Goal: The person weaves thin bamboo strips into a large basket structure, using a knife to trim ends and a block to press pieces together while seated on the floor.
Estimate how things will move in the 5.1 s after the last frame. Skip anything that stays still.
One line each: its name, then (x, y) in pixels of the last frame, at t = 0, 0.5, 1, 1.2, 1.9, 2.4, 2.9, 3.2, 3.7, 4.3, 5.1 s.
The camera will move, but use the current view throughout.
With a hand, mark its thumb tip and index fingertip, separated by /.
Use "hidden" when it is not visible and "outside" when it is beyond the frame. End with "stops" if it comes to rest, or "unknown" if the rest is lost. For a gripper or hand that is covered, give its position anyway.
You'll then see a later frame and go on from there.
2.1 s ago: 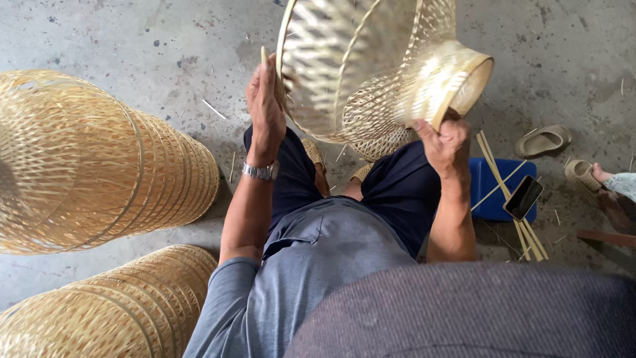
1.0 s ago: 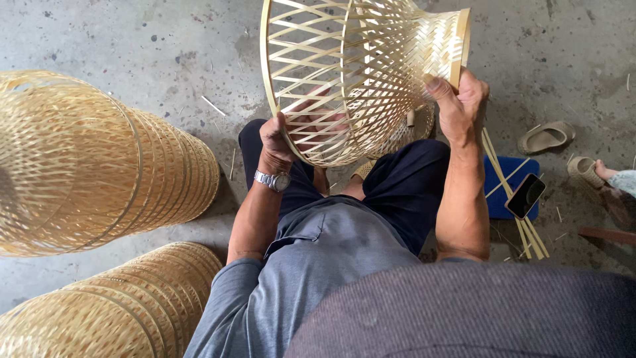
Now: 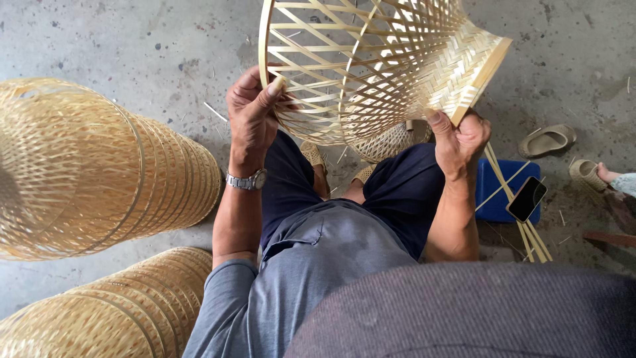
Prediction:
flared woven bamboo basket: (376, 62) (369, 42) (380, 47) (383, 48) (315, 46) (300, 48) (326, 63) (320, 67) (350, 84) (367, 101) (400, 86)
wooden-handled knife: (409, 123) (409, 123) (409, 123) (409, 123) (409, 123) (395, 57) (414, 74) (425, 84) (518, 78) (527, 97) (568, 87)
left hand: (275, 87)/(279, 68) (285, 76)/(287, 55) (294, 74)/(298, 56) (295, 77)/(300, 57) (236, 60)/(240, 52) (250, 81)/(244, 69) (247, 105)/(245, 94) (244, 114)/(242, 104) (273, 120)/(273, 109) (271, 120)/(276, 110) (294, 122)/(306, 102)
right hand: (427, 107)/(435, 103) (366, 97)/(386, 68) (349, 110)/(358, 80) (349, 105)/(358, 81) (406, 101)/(413, 92) (389, 86)/(400, 75) (408, 109)/(423, 107) (411, 104)/(408, 94) (460, 111)/(463, 94) (447, 135)/(451, 114) (490, 109)/(495, 91)

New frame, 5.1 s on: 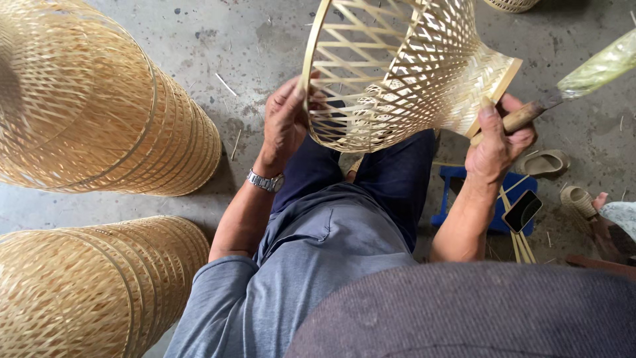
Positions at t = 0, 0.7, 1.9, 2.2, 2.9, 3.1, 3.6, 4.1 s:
flared woven bamboo basket: (407, 72) (417, 72) (375, 50) (377, 52) (388, 54) (389, 54) (383, 52) (373, 50)
wooden-handled knife: (561, 92) (561, 97) (433, 130) (401, 132) (403, 149) (403, 149) (423, 145) (416, 136)
left hand: (300, 89)/(314, 73) (322, 42)/(340, 45) (300, 88)/(294, 54) (307, 95)/(303, 64) (322, 103)/(318, 72) (324, 103)/(321, 72) (316, 99)/(312, 68) (295, 86)/(292, 59)
right hand: (488, 108)/(495, 93) (491, 116)/(498, 101) (423, 141)/(422, 106) (391, 141)/(390, 97) (358, 134)/(378, 80) (357, 134)/(371, 83) (379, 123)/(363, 95) (375, 113)/(375, 82)

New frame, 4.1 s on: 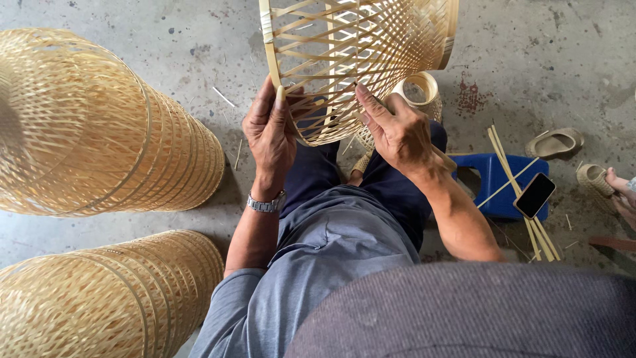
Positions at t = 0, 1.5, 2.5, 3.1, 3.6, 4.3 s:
flared woven bamboo basket: (353, 55) (360, 52) (334, 32) (330, 33) (325, 32) (312, 29)
wooden-handled knife: (405, 134) (439, 103) (380, 113) (377, 110) (377, 108) (368, 125)
left hand: (281, 98)/(275, 72) (279, 39)/(291, 14) (235, 49)/(231, 15) (234, 51)/(230, 17) (235, 55)/(229, 21) (240, 64)/(232, 30)
right hand: (362, 115)/(357, 86) (372, 79)/(341, 67) (350, 99)/(376, 49) (347, 94)/(373, 39) (346, 91)/(372, 38) (333, 89)/(337, 45)

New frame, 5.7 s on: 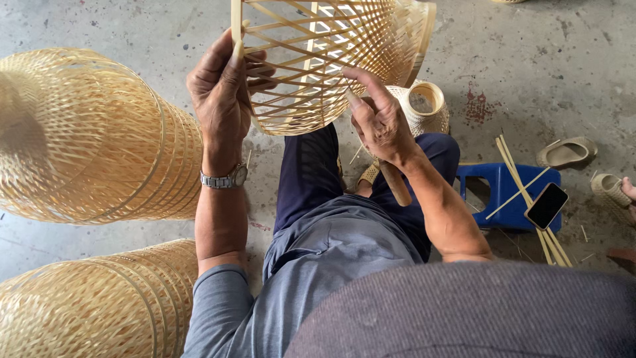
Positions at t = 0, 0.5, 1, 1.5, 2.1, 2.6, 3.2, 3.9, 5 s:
flared woven bamboo basket: (328, 58) (336, 53) (331, 46) (324, 37) (330, 39) (334, 41) (336, 31) (324, 41) (331, 69)
wooden-handled knife: (378, 147) (379, 142) (379, 135) (416, 100) (445, 97) (401, 118) (399, 130) (396, 112) (440, 92)
left hand: (236, 57)/(240, 30) (230, 51)/(233, 22) (226, 49)/(227, 16) (231, 36)/(227, 2) (248, 12)/outside (263, 26)/outside (273, 51)/(265, 19) (264, 60)/(262, 33) (269, 9)/outside
right hand: (350, 99)/(342, 73) (354, 116)/(356, 71) (348, 109)/(353, 65) (353, 95)/(363, 39) (362, 87)/(343, 46) (358, 86)/(353, 48) (364, 74)/(360, 40) (344, 101)/(343, 70) (370, 91)/(335, 85)

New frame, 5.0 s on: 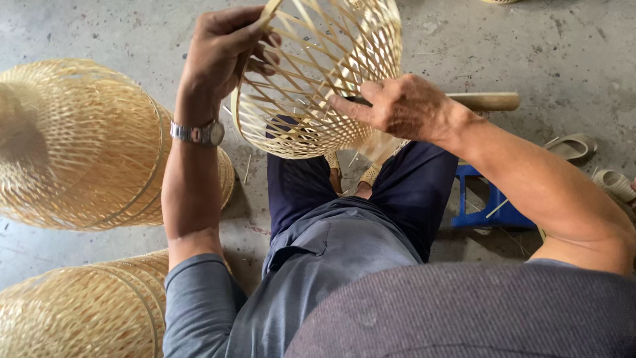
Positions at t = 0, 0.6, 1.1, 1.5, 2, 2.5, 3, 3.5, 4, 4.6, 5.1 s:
flared woven bamboo basket: (323, 80) (333, 96) (329, 84) (314, 53) (316, 49) (314, 47) (324, 56) (323, 53) (296, 40) (295, 35) (298, 40)
wooden-handled knife: (432, 101) (417, 126) (414, 123) (381, 150) (369, 137) (364, 132) (374, 136) (396, 134) (406, 152) (372, 118) (369, 115)
left hand: (258, 21)/(273, 11) (276, 31)/(289, 25) (258, 18)/(272, 10) (236, 40)/(235, 11) (229, 44)/(228, 12) (228, 50)/(226, 19) (230, 50)/(233, 25) (229, 37)/(230, 11) (175, 11)/outside (164, 26)/outside (166, 34)/outside
right hand: (362, 101)/(326, 96) (346, 139)/(326, 112) (372, 112)/(366, 76) (349, 115)/(361, 77) (335, 98)/(351, 58) (334, 88)/(348, 52) (342, 111)/(344, 77) (370, 102)/(370, 73) (367, 128)/(384, 92) (343, 95)/(375, 48) (340, 90)/(370, 46)

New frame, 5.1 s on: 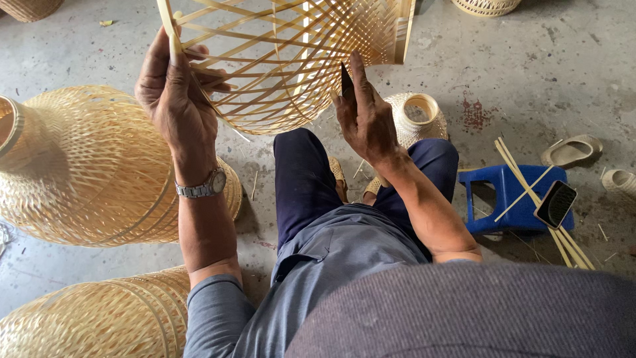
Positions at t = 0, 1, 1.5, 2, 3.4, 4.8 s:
flared woven bamboo basket: (293, 55) (314, 82) (312, 91) (292, 102) (297, 102) (301, 100)
wooden-handled knife: (364, 119) (370, 144) (359, 147) (381, 142) (368, 165) (401, 142)
left hand: (175, 55)/(172, 25) (212, 85)/(211, 65) (225, 103)/(224, 86) (215, 122)/(213, 108) (213, 125)/(209, 108) (209, 102)/(208, 79)
right hand: (335, 98)/(360, 56) (347, 116)/(342, 87) (345, 121)/(342, 92) (373, 108)/(379, 84) (331, 159)/(328, 118) (342, 124)/(321, 103)

